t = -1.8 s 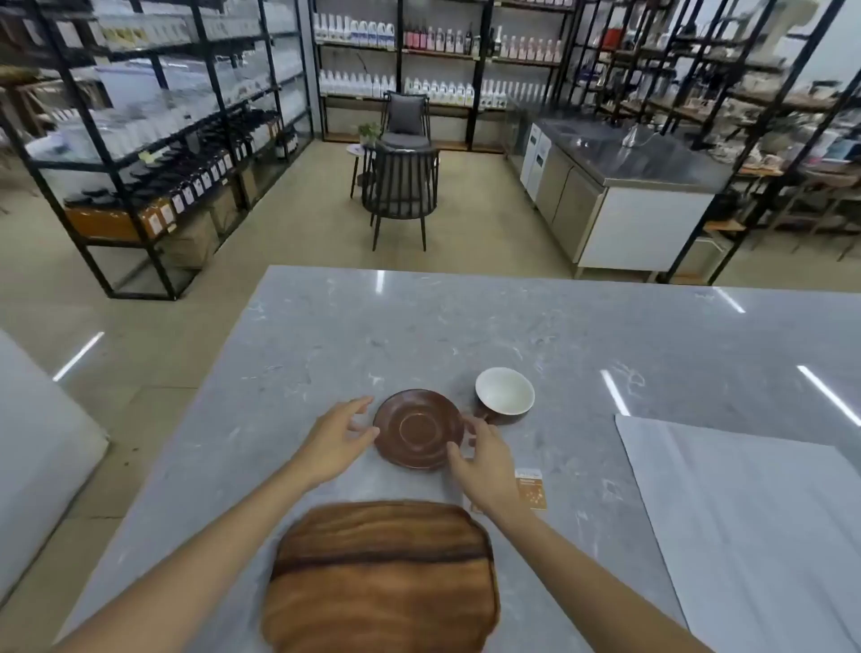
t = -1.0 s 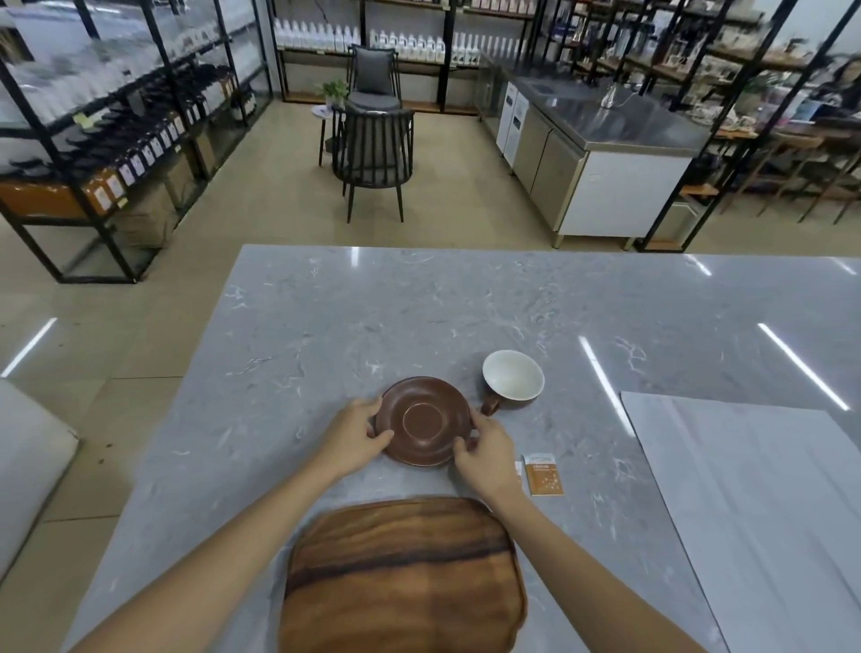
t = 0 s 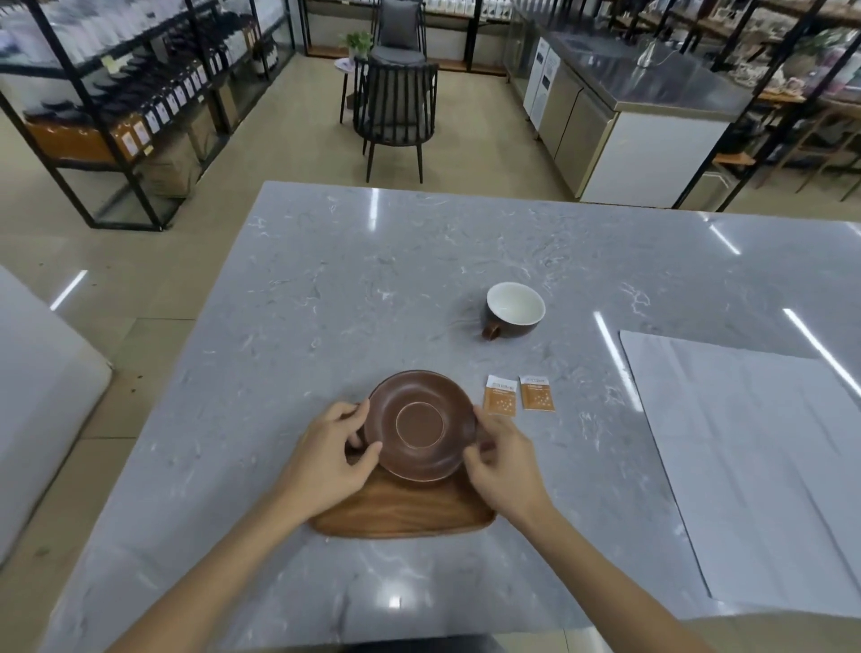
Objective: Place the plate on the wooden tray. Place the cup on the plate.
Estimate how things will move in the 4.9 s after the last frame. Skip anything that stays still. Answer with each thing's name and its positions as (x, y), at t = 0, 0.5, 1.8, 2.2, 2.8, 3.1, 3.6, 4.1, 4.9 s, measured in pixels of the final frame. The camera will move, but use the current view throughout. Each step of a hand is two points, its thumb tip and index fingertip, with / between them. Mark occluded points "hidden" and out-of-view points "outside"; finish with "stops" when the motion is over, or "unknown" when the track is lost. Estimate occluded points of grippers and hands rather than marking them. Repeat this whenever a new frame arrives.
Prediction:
brown saucer plate: (420, 425) (418, 452) (416, 458) (416, 475) stops
brown cup with white inside: (515, 308) (515, 308) (515, 308) (515, 308) (515, 308) (515, 306) (512, 308) (488, 323) (433, 394)
left hand: (379, 445)/(370, 397) (375, 470)/(360, 428) (373, 470)/(363, 432) (414, 354)/(419, 329) (493, 304)/(495, 281) (499, 316)/(508, 284) (498, 327)/(511, 284) (481, 343)/(481, 298) (431, 437)/(413, 360)
right hand: (474, 449)/(456, 405) (471, 474)/(461, 427) (469, 480)/(471, 439) (499, 387)/(497, 375) (493, 328)/(483, 332) (495, 329)/(483, 340) (497, 334)/(483, 339) (477, 357)/(462, 360) (434, 444)/(414, 460)

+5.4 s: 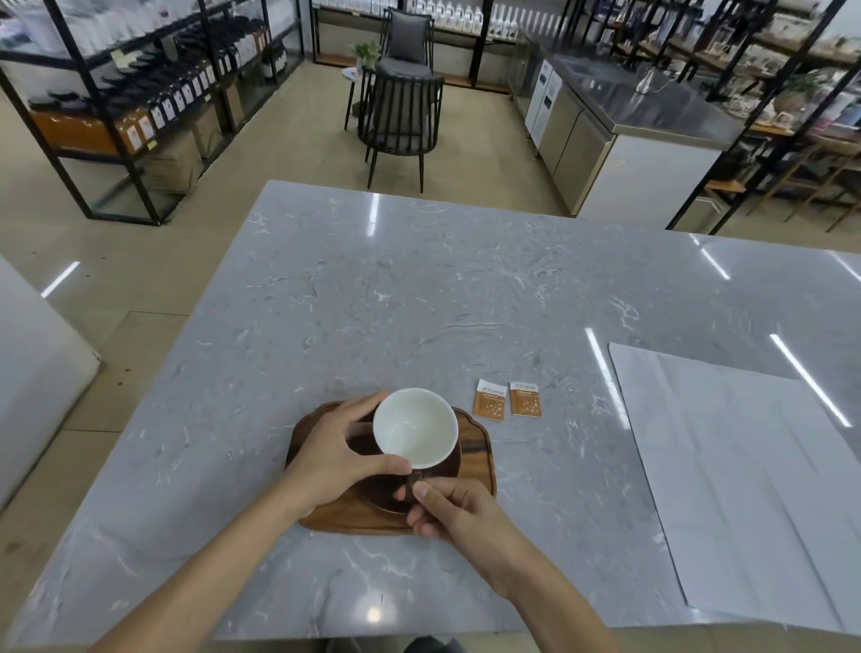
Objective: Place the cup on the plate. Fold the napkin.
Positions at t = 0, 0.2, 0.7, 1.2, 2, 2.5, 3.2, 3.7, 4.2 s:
brown cup with white inside: (416, 428) (411, 438) (407, 439) (409, 439) (408, 438) (390, 439) stops
white napkin: (740, 474) (740, 474) (740, 474) (740, 474) (740, 474) (740, 474) (740, 474) (716, 476) (700, 456)
left hand: (413, 472)/(402, 392) (407, 483)/(397, 400) (401, 485)/(379, 400) (390, 484)/(380, 412) (397, 472)/(376, 403) (508, 439)/(509, 404) (735, 624)/(722, 557) (736, 634)/(721, 625) (732, 540)/(708, 543)
right hand: (415, 481)/(395, 498) (413, 491)/(393, 509) (420, 486)/(409, 510) (431, 466)/(436, 417) (433, 463)/(438, 416) (528, 476)/(527, 455) (771, 603)/(770, 556) (796, 633)/(775, 560) outside

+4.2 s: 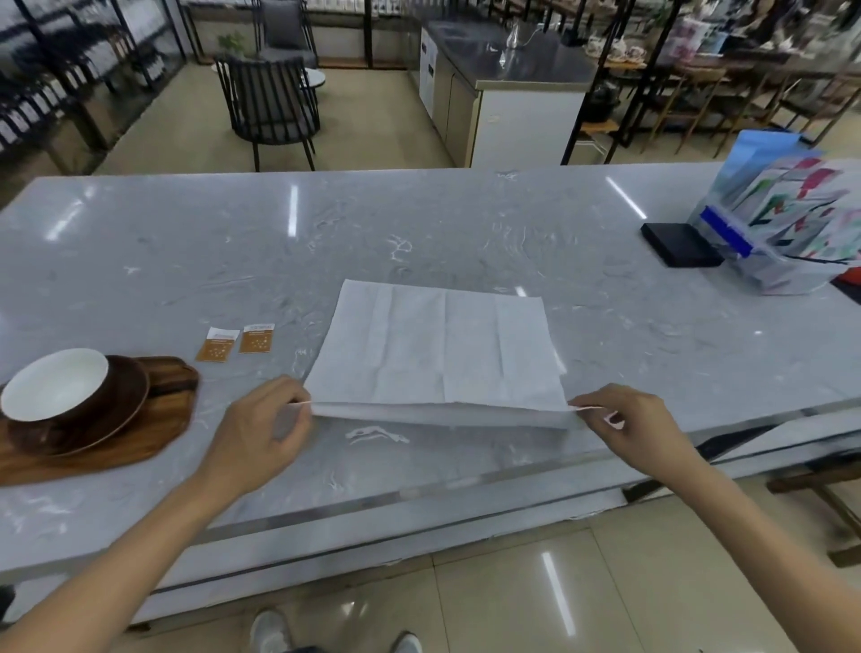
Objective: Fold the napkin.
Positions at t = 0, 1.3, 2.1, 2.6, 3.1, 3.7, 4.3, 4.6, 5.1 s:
white napkin: (439, 361) (429, 402) (431, 409) (422, 395) (423, 393) (407, 392) (412, 398) (404, 380) (399, 376)
left hand: (308, 406)/(304, 416) (312, 334)/(311, 337) (318, 335)/(318, 329) (387, 386)/(392, 364) (326, 398)/(322, 365) (348, 467)/(324, 432) (320, 448)/(322, 424) (357, 478)/(348, 442) (337, 508)/(346, 463)
right hand: (585, 415)/(572, 407) (530, 344)/(530, 346) (524, 339)/(520, 333) (406, 386)/(412, 358) (504, 399)/(521, 374) (496, 362)/(497, 336) (425, 380)/(439, 355) (405, 344)/(399, 325) (415, 527)/(411, 487)

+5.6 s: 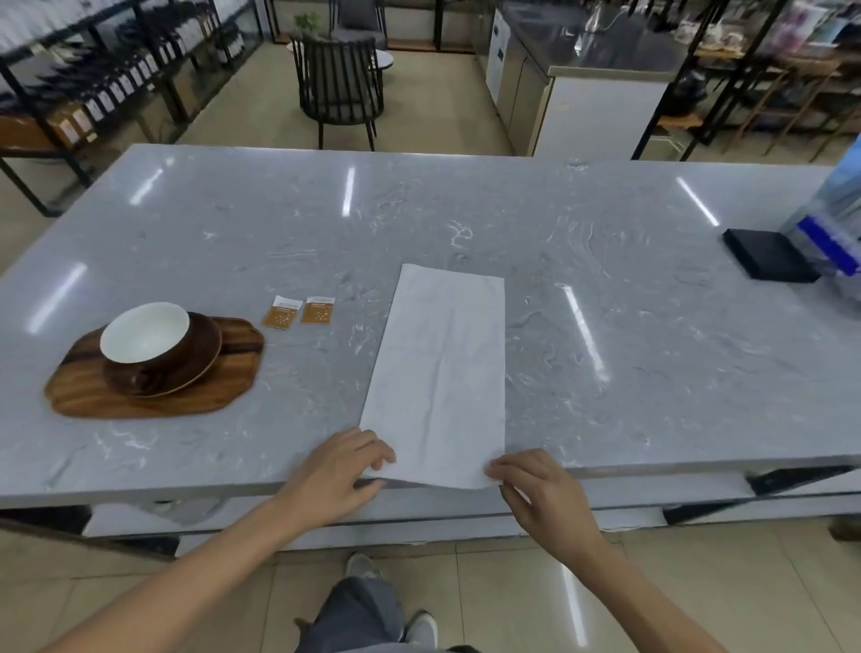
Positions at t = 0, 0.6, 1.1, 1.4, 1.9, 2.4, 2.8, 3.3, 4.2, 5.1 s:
white napkin: (440, 370) (453, 356) (456, 342) (454, 351) (452, 353) (453, 345) (449, 341) (447, 343) (420, 418) (429, 407)
left hand: (381, 482)/(390, 464) (373, 395)/(374, 387) (403, 289)/(403, 277) (409, 298)/(410, 291) (408, 295)/(408, 295) (422, 294)/(414, 287) (448, 364)/(449, 337) (411, 370)/(413, 340) (356, 488)/(383, 474) (420, 463)/(420, 436)
right hand: (506, 491)/(490, 472) (552, 408)/(543, 396) (530, 302)/(524, 307) (516, 311)/(511, 317) (513, 306)/(511, 316) (525, 310)/(524, 314) (463, 352)/(471, 326) (503, 372)/(512, 345) (504, 489)/(488, 466) (441, 459)/(431, 442)

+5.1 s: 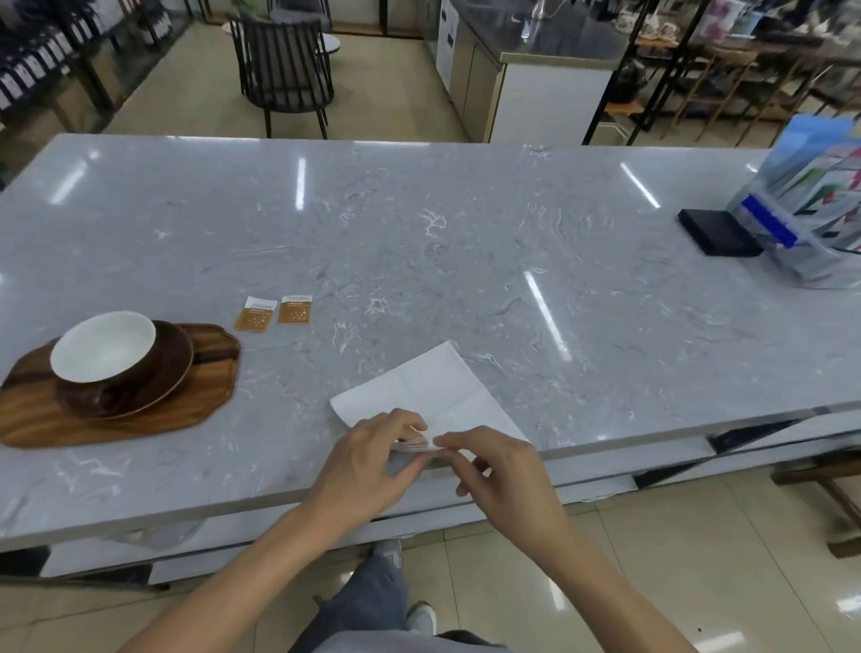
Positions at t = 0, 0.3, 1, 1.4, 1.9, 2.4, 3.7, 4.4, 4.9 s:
white napkin: (430, 401) (442, 406) (462, 427) (454, 424) (455, 425) (455, 431) (452, 375) (428, 383) (428, 376)
left hand: (427, 459)/(424, 431) (383, 445)/(395, 440) (402, 394)/(404, 376) (402, 383)/(399, 373) (406, 387)/(400, 366) (432, 402)/(427, 384) (442, 332)/(438, 311) (412, 378)/(402, 311) (413, 393)/(413, 371)
right hand: (448, 452)/(436, 436) (507, 447)/(482, 440) (535, 422)/(536, 428) (526, 408)/(528, 407) (527, 422)/(530, 403) (517, 442)/(539, 425) (500, 327)/(494, 308) (447, 383)/(446, 305) (428, 433)/(428, 403)

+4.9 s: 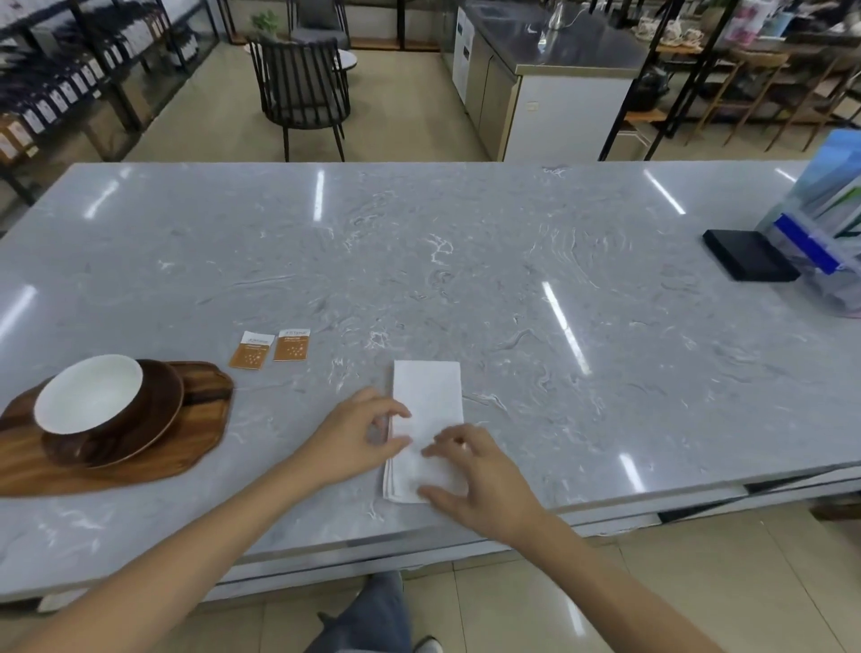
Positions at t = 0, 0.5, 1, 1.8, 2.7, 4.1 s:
white napkin: (425, 424) (426, 423) (426, 425) (426, 432) (426, 429) (426, 464)
left hand: (409, 443)/(409, 418) (396, 495)/(405, 482) (393, 499)/(405, 471) (405, 454)/(394, 467) (405, 416)/(404, 370) (394, 498)/(406, 476)
right hand: (423, 490)/(425, 454) (411, 494)/(408, 491) (412, 486)/(411, 486) (476, 483)/(464, 462) (451, 421)/(458, 390) (467, 497)/(449, 479)

